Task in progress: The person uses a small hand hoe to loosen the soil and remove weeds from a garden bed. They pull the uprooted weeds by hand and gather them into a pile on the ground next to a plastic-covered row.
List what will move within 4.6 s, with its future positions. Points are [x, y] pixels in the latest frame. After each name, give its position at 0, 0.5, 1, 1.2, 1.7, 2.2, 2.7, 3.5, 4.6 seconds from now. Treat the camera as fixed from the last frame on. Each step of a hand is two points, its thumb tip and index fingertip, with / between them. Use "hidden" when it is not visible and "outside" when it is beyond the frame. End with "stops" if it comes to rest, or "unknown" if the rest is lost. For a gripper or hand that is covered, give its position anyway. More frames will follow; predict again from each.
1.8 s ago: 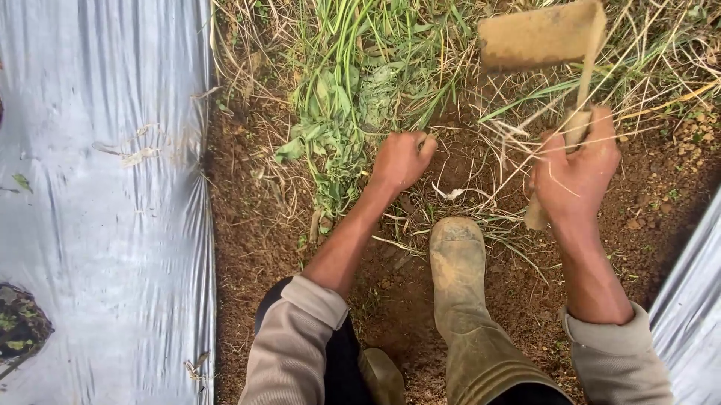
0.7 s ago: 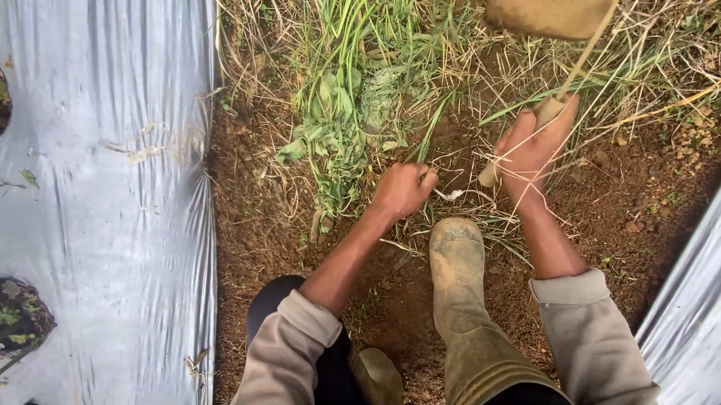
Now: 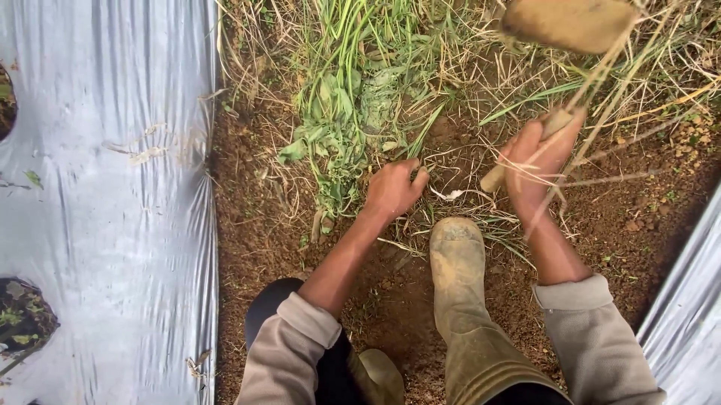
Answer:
small hand hoe with wooden handle: [593, 77] [614, 70] [526, 135] [506, 171] [639, 92] [599, 86] [539, 101] [530, 105] [551, 152]
tuft of long grass blades: [424, 135] [429, 134] [477, 178] stops
left hand: [423, 171]/[418, 162] [425, 177]/[421, 180] [423, 165]/[421, 138] [448, 174]/[461, 136] [446, 181]/[444, 154] [436, 177]/[435, 165] [433, 174]/[433, 165] [435, 176]/[432, 166] [440, 187]/[451, 167]
right hand: [536, 117]/[545, 116] [548, 113]/[558, 95] [513, 181]/[513, 173] [496, 210]/[494, 207] [583, 137]/[592, 131] [546, 123]/[555, 120] [515, 136]/[514, 126] [509, 145]/[509, 139] [522, 195]/[522, 187]

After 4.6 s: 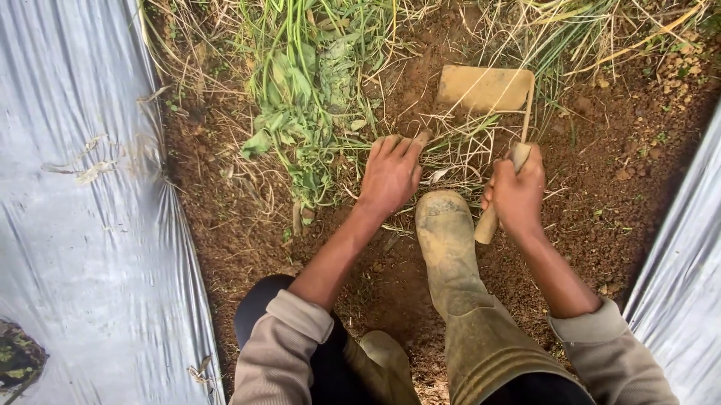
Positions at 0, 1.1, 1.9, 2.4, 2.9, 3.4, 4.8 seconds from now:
small hand hoe with wooden handle: [527, 113] [612, 118] [702, 149] [705, 156] [694, 150] [693, 143] [647, 106]
tuft of long grass blades: [462, 152] [488, 155] [472, 177] [503, 188] [434, 174] [398, 213] [398, 213]
left hand: [417, 165]/[425, 142] [460, 187]/[454, 163] [417, 197]/[433, 181] [471, 222]/[494, 176] [399, 217]/[415, 200] [506, 172]/[486, 120] [435, 186]/[442, 145]
right hand: [502, 163]/[501, 154] [566, 170]/[573, 162] [692, 189]/[674, 205] [684, 168]/[697, 164] [674, 170]/[670, 186] [671, 167]/[664, 182] [680, 179]/[667, 187]

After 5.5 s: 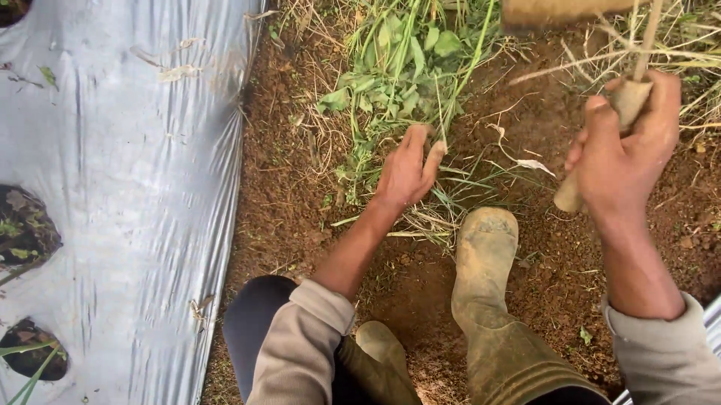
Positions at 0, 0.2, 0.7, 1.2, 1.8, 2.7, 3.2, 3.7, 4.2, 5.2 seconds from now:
small hand hoe with wooden handle: [644, 51] [598, 31] [512, 112] [622, 3] [582, 102] [719, 171] [701, 175] [696, 222] [617, 211] [520, 115]
bunch of leafy green weeds: [394, 81] [394, 81] [399, 84] [412, 81] [445, 104] [425, 123] [384, 155] [349, 223] [360, 205] [370, 202]
left hand: [440, 143]/[433, 133] [438, 144]/[436, 143] [455, 161]/[455, 128] [440, 159]/[437, 158] [481, 34]/outside [466, 116]/[510, 59] [422, 164]/[451, 153] [378, 259]/[404, 239] [405, 259]/[411, 201] [406, 253]/[423, 201]
right hand: [605, 94]/[611, 95] [561, 41]/[573, 36] [504, 159]/[507, 160] [578, 36]/[589, 18] [555, 152]/[562, 145] [653, 204]/[662, 200] [652, 201]/[657, 197] [666, 228]/[675, 221] [590, 222]/[590, 218] [495, 148]/[493, 139]

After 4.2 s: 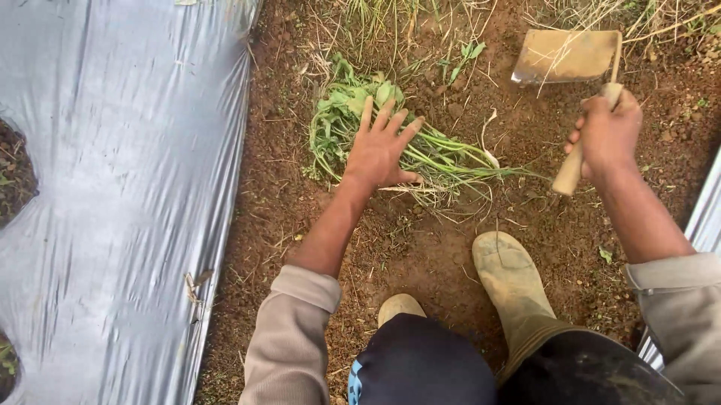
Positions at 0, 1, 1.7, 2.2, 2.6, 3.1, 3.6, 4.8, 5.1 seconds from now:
small hand hoe with wooden handle: [613, 77] [512, 7] [479, 95] [479, 138] [501, 107] [649, 31] [560, 76] [575, 103] [604, 97]
bunch of leafy green weeds: [372, 133] [382, 128] [382, 132] [390, 131] [375, 144] stops
left hand: [424, 183]/[423, 120] [423, 179]/[433, 123] [425, 184]/[435, 130] [412, 160]/[467, 117] [420, 198]/[435, 154] [474, 130]/[455, 96] [459, 110]/[457, 108] [482, 182]/[475, 164] [496, 213]/[510, 156]
right hand: [591, 98]/[590, 94] [495, 45]/[492, 36] [478, 131]/[475, 127] [474, 168]/[472, 166] [497, 141]/[495, 136] [611, 71]/[616, 67] [545, 111]/[545, 103] [562, 137]/[560, 127] [588, 125]/[589, 118]

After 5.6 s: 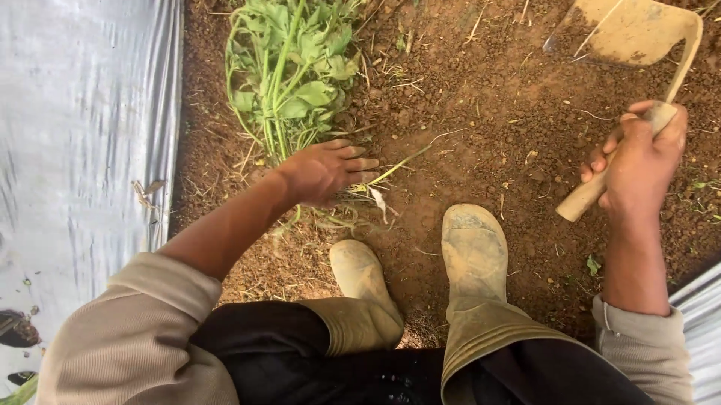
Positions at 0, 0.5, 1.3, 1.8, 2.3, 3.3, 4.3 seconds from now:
bunch of leafy green weeds: [287, 79] [270, 90] [288, 105] [297, 109] [253, 133] [263, 138] [259, 147]
left hand: [338, 207]/[376, 175] [398, 103]/[393, 29] [409, 110]/[382, 29] [370, 162]/[392, 126] [318, 103]/[320, 74] [345, 134]/[338, 89] [330, 193]/[335, 159]
right hand: [634, 116]/[636, 109] [629, 127]/[632, 112] [627, 128]/[630, 113] [625, 126]/[628, 115] [617, 128]/[620, 116] [619, 128]/[622, 117] [621, 131]/[629, 120]

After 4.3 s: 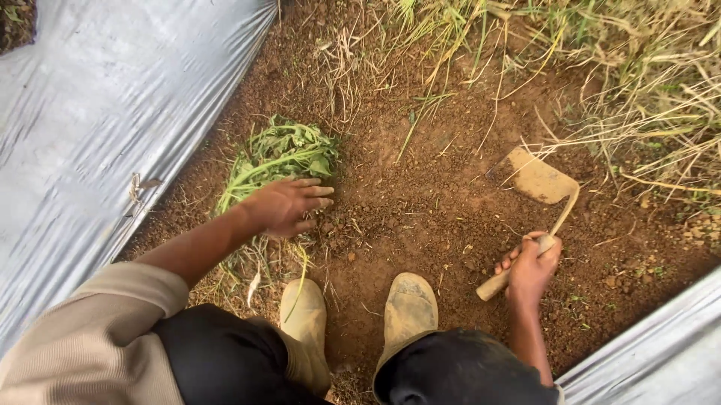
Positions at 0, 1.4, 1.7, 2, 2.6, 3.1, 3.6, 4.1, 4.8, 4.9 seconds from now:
small hand hoe with wooden handle: [561, 214] outside outside outside [392, 15] [383, 18] [388, 24] [379, 33] [392, 70] [396, 48]
small clump of dry weed stalks: [341, 58] [341, 58] [341, 58] [341, 58] [329, 49] [327, 52] [330, 54] [331, 60] [339, 96] [338, 102]
left hand: [318, 226]/[328, 203] [355, 79]/[346, 47] [342, 67]/[332, 64] [336, 70]/[326, 51] [321, 70]/[326, 67] [317, 59]/[320, 70] [326, 67]/[334, 73] [321, 78]/[330, 85] [327, 105]/[333, 108] [327, 109]/[331, 112]
right hand: [528, 241]/[533, 235] [474, 24]/[474, 23] [405, 22]/[398, 23] outside/[428, 6] [384, 60]/[378, 61] [380, 62]/[376, 61] [387, 65]/[381, 65] [375, 78]/[371, 76] [395, 106]/[389, 105] [399, 85]/[394, 85]

